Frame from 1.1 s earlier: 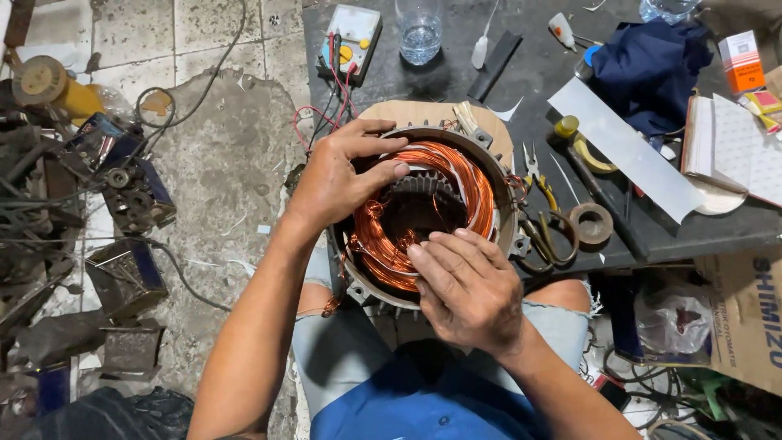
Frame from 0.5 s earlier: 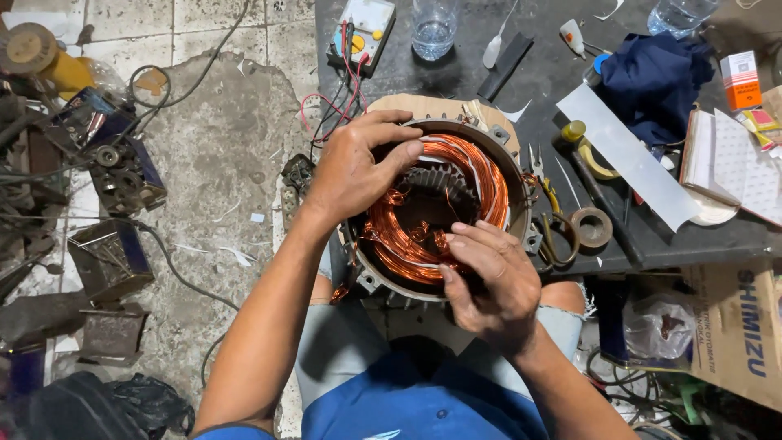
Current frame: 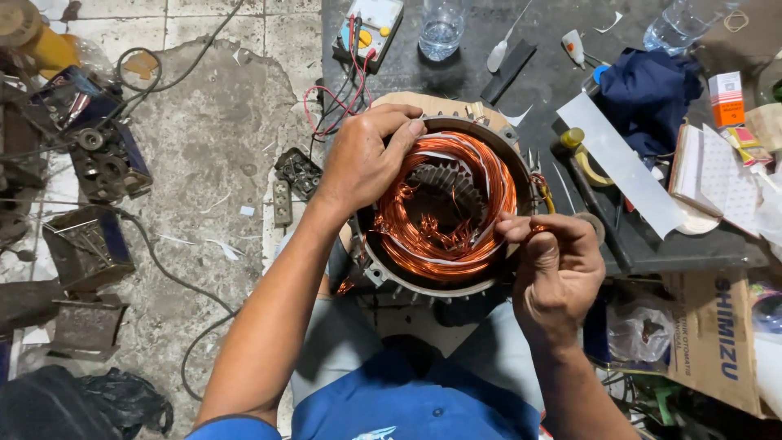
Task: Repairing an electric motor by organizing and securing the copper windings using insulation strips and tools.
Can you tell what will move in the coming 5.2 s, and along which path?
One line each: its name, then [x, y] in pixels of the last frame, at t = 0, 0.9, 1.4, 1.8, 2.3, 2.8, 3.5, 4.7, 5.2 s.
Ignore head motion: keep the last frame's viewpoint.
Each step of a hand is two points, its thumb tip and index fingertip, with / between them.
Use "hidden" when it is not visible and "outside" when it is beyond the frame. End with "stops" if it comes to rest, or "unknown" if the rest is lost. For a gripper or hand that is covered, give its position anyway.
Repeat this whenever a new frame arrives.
electric motor stator with copper windings: [442, 205] [440, 200] [445, 206] [449, 204] [448, 203] [456, 197] [460, 192] [454, 191] [452, 204]
left hand: [418, 117]/[420, 138] [348, 120]/[362, 100] [360, 319]/[319, 251] [402, 288]/[345, 251] [370, 260]/[336, 225] [350, 183]/[360, 149] [363, 213]/[354, 169] [383, 143]/[390, 133] [429, 173]/[434, 172]
right hand: [543, 232]/[530, 225] [539, 218]/[560, 182] [582, 167]/[527, 144] [559, 165]/[524, 147] [571, 198]/[539, 167] [573, 266]/[553, 228] [592, 206]/[552, 186] [542, 290]/[532, 263] [479, 187]/[478, 170]

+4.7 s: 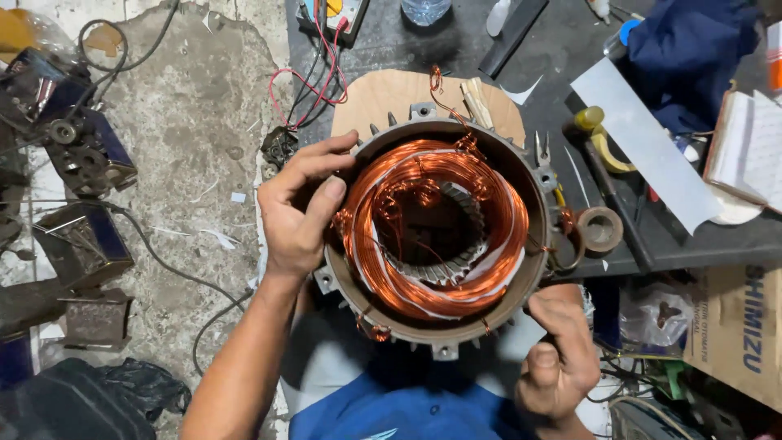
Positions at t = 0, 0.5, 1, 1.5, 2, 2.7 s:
electric motor stator with copper windings: [436, 230] [431, 256] [425, 251] [413, 268] [427, 257] [433, 244]
left hand: [340, 182]/[351, 163] [401, 218]/[406, 217] [385, 310]/[399, 319] [384, 334]/[406, 329] [439, 175]/[432, 158] [454, 147]/[463, 136]
right hand: [544, 346]/[534, 301] [464, 235]/[460, 220] [440, 240]/[463, 220] [421, 213]/[454, 225] [401, 135]/[425, 146] [479, 158]/[486, 137]

